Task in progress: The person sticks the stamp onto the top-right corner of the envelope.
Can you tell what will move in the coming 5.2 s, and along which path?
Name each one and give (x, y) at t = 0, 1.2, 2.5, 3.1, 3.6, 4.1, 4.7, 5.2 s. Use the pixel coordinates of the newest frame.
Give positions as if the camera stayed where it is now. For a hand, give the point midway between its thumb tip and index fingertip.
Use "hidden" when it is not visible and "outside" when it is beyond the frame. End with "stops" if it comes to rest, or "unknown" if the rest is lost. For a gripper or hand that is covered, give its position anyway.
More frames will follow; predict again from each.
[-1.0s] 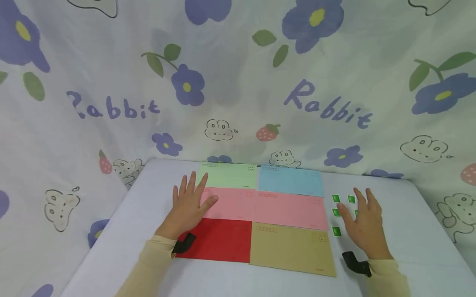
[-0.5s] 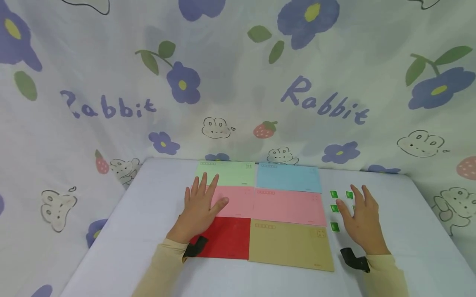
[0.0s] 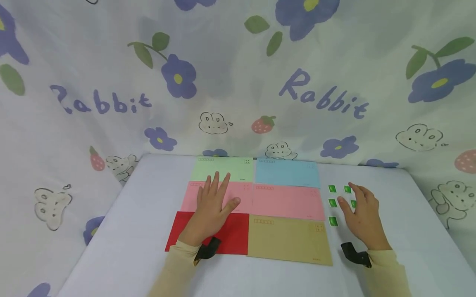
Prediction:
left hand: (225, 188) (253, 206) (266, 223) (268, 229) (269, 232) (268, 237) unknown
right hand: (340, 193) (332, 202) (327, 217) (327, 219) (328, 220) stops

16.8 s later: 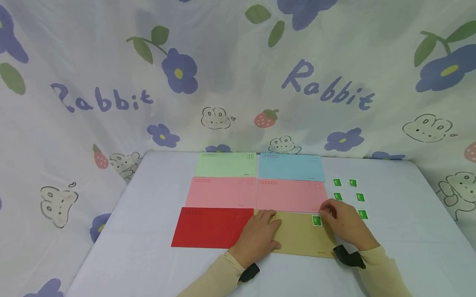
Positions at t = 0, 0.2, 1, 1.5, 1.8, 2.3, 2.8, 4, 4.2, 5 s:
left hand: (273, 236) (273, 236) (273, 235) (272, 233) (269, 229) (264, 223) (248, 220) (218, 225) (213, 226) (206, 229)
right hand: (315, 213) (316, 212) (318, 209) (320, 209) (324, 207) (334, 204) (342, 206) (358, 208) (358, 209) (358, 213)

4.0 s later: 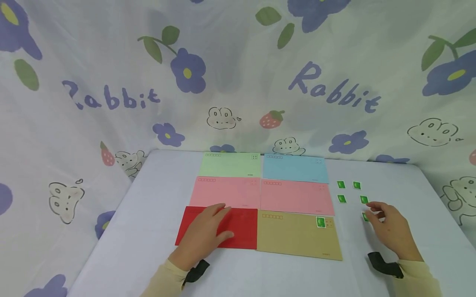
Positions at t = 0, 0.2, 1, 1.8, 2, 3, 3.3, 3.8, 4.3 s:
green stamp with white border: (366, 217) (366, 217) (366, 217) (366, 217) (366, 217) (366, 216) (365, 216) (363, 214) (356, 212)
left hand: (222, 224) (218, 225) (211, 229) (209, 230) stops

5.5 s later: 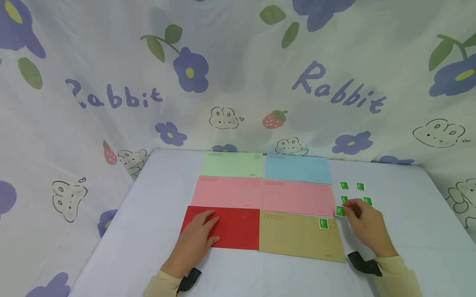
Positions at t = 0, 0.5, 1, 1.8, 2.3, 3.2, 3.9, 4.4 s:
green stamp with white border: (340, 211) (333, 208) (326, 208) (314, 208) (306, 210) (288, 212) (277, 213) (269, 214)
right hand: (339, 208) (331, 205) (325, 205) (312, 205) (304, 207) (285, 210) (272, 211) (264, 212)

